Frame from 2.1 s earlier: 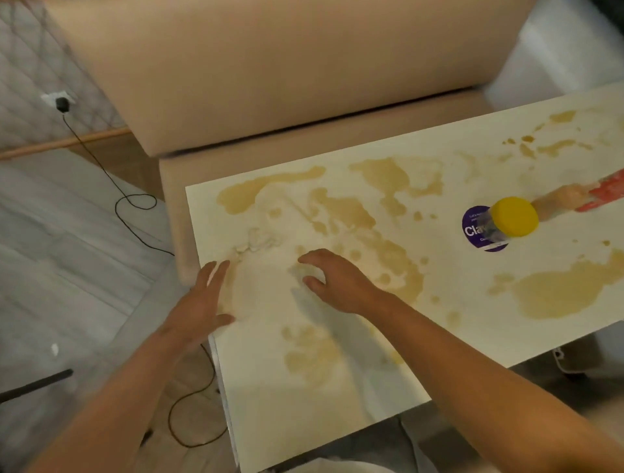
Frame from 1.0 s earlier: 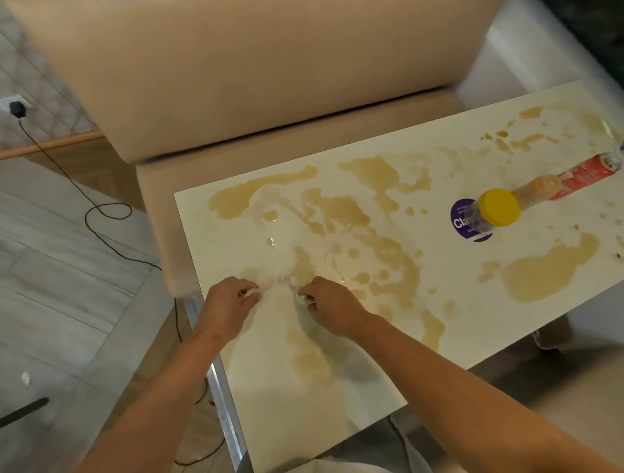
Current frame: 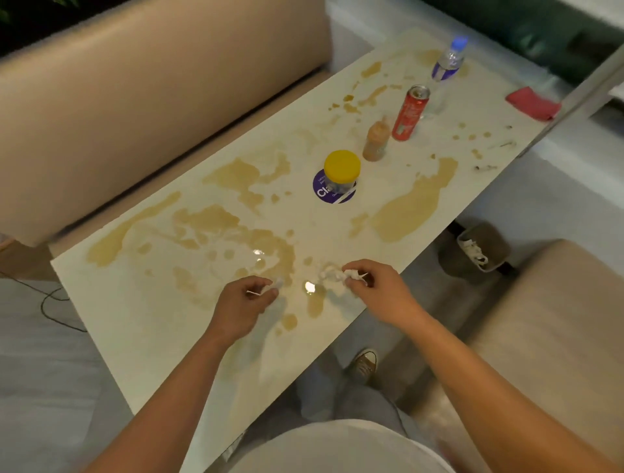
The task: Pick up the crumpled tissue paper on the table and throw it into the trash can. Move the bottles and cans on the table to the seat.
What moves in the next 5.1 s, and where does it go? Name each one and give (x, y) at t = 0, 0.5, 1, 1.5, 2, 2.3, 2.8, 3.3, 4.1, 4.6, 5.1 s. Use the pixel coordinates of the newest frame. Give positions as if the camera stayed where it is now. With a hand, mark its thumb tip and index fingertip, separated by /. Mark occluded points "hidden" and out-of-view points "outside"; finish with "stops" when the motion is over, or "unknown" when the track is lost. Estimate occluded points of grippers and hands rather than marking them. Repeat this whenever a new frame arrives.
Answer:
small crumpled white tissue: (270, 287) (388, 259) (446, 230) (510, 211) (513, 224) (500, 232) (504, 225) hidden hidden hidden hidden
long twisted white tissue: (341, 276) (483, 266) (531, 239) (575, 221) (549, 244) (533, 246) (522, 228) hidden hidden hidden hidden
jar with yellow lid: (341, 172) (341, 172) (341, 172) (341, 172) (341, 172) (341, 172) (341, 172) (341, 172) (341, 172) (342, 169) (354, 165)
left hand: (276, 290)/(274, 289) (390, 261)/(389, 261) (447, 232)/(446, 231) (505, 214)/(504, 212) (512, 227)/(510, 223) (499, 232)/(494, 230) (504, 229)/(499, 225) (535, 199)/(530, 195) (402, 179)/(398, 171) (340, 169)/(320, 158) (355, 167)/(338, 159)
right hand: (348, 279)/(341, 271) (479, 270)/(474, 261) (525, 250)/(524, 241) (562, 232)/(563, 223) (542, 254)/(540, 253) (527, 254)/(525, 253) (528, 237)/(528, 236) (567, 204)/(566, 201) (457, 164)/(450, 162) (372, 166)/(367, 158) (368, 170)/(364, 160)

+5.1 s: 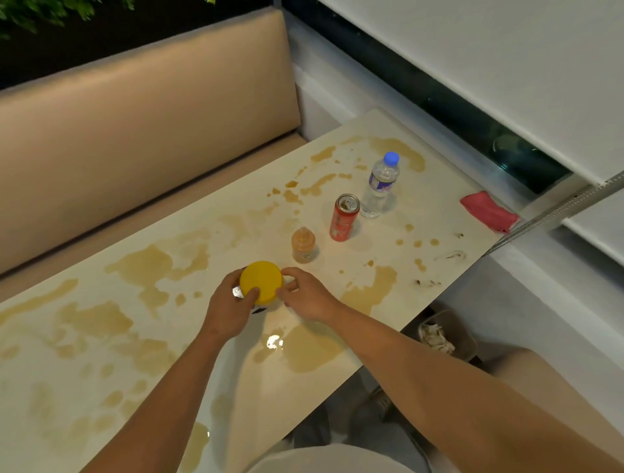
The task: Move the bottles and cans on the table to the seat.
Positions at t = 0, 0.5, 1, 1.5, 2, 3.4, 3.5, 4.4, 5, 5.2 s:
jar with yellow lid: (261, 283) (324, 293) (465, 328) (552, 378) (568, 405) (575, 406) stops
orange sauce squeeze bottle: (303, 244) (303, 244) (303, 244) (303, 244) (303, 244) (303, 244) (303, 244) (301, 243) (335, 250) (369, 265)
red soda can: (344, 217) (344, 217) (344, 217) (344, 217) (344, 217) (344, 217) (344, 217) (341, 217) (383, 243) (438, 268)
left hand: (259, 288)/(248, 271) (318, 296)/(310, 278) (462, 326)/(460, 307) (547, 373)/(547, 360) (554, 395)/(558, 387) (427, 300)/(429, 295) (397, 292)/(396, 287) (317, 249)/(302, 234) (349, 262)/(342, 240) (388, 280)/(382, 258)
right hand: (276, 291)/(279, 274) (334, 313)/(346, 278) (468, 348)/(495, 313) (550, 393)/(579, 376) (562, 412)/(591, 405) (504, 314)/(512, 289) (475, 294)/(481, 266) (336, 223)/(347, 199) (376, 251)/(387, 225) (431, 276)/(448, 245)

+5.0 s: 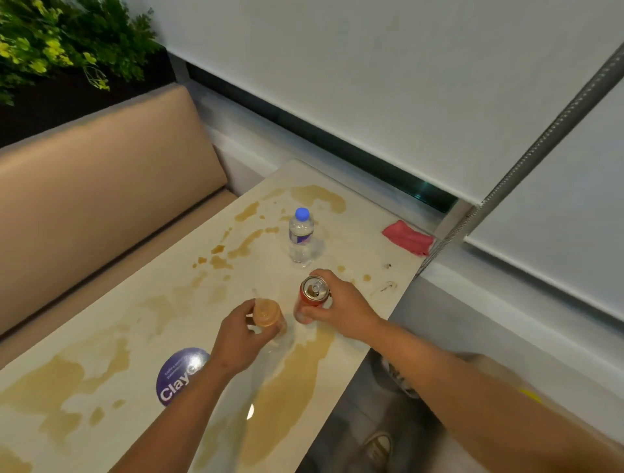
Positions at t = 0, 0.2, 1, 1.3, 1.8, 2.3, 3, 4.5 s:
orange sauce squeeze bottle: (266, 315) (305, 323) (498, 378) (543, 408) (570, 428) (552, 428) (555, 428) (565, 431)
red soda can: (311, 297) (368, 312) (572, 421) (590, 466) (618, 457) (603, 452) (601, 454) hidden
left hand: (280, 327)/(268, 306) (320, 339)/(311, 315) (510, 397)/(509, 375) (562, 426)/(550, 401) (574, 440)/(581, 422) (557, 437)/(564, 419) (562, 440)/(571, 408) (333, 282)/(320, 276)
right hand: (302, 311)/(308, 282) (357, 326)/(367, 290) (561, 422)/(585, 401) (580, 466)/(602, 453) (605, 451)/outside (590, 447)/(618, 445) (592, 453)/outside (402, 294)/(397, 283)

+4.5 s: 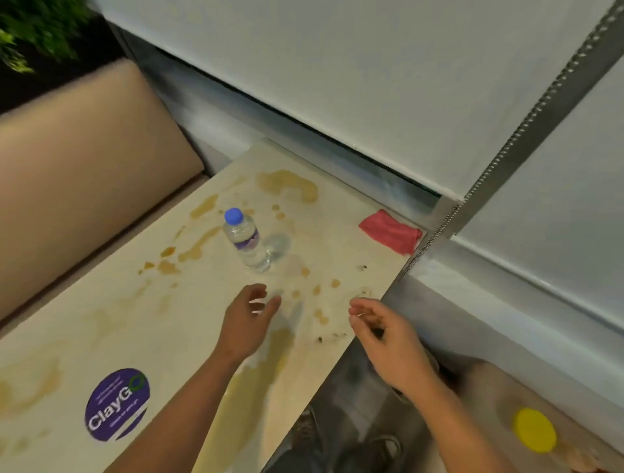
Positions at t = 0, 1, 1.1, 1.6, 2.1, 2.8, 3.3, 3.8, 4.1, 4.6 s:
clear water bottle with blue cap: (247, 240) (280, 261) (296, 286) (412, 377) (583, 471) outside outside outside stops
left hand: (278, 297)/(267, 288) (277, 277)/(274, 251) (293, 296)/(293, 268) (442, 405)/(451, 362) (588, 460)/(582, 452) outside outside outside outside outside
right hand: (353, 318)/(348, 304) (312, 287)/(306, 271) (323, 285)/(319, 264) (446, 372)/(458, 365) outside outside outside outside outside outside

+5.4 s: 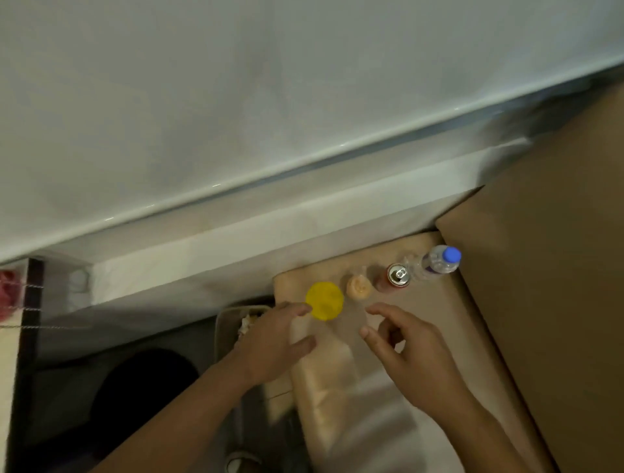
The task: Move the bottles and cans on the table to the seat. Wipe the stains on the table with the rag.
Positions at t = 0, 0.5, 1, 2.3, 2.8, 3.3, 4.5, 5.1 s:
pink-red rag: (8, 294) (8, 294) (8, 294) outside outside outside outside outside
left hand: (318, 338)/(311, 307) (120, 424)/(117, 384) outside outside outside outside outside outside
right hand: (363, 332)/(361, 314) (120, 441)/(141, 414) outside outside outside outside outside outside

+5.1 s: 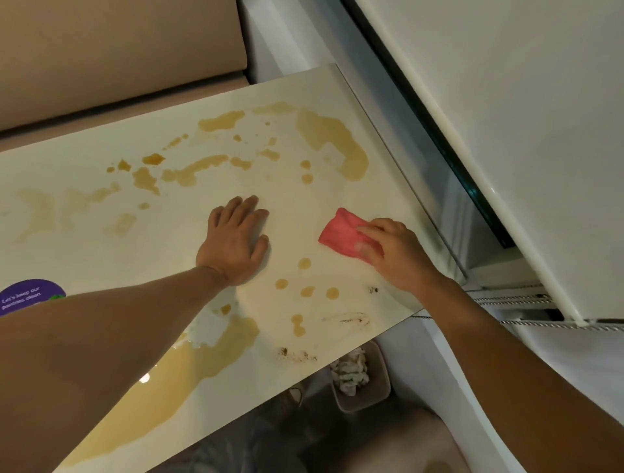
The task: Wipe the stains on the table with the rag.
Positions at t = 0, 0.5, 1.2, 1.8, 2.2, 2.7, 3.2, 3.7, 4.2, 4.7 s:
pink-red rag: (349, 235) (354, 246) (374, 278) (371, 267) (397, 300) (383, 319) (376, 304) (387, 290) (412, 375) (360, 350)
left hand: (263, 237)/(263, 216) (263, 238)/(262, 216) (365, 278)/(364, 274) (321, 280)/(313, 248) (322, 286)/(314, 256) (298, 301)/(292, 267) (277, 307)/(268, 263) (271, 315)/(265, 270) (270, 313)/(265, 268) (265, 314)/(264, 270)
right hand: (361, 247)/(359, 225) (366, 257)/(373, 247) (386, 287)/(383, 294) (394, 282)/(371, 264) (404, 294)/(415, 302) (408, 327)/(389, 323) (396, 318)/(375, 300) (410, 303)/(376, 293) (414, 366)/(399, 379) (373, 374)/(353, 345)

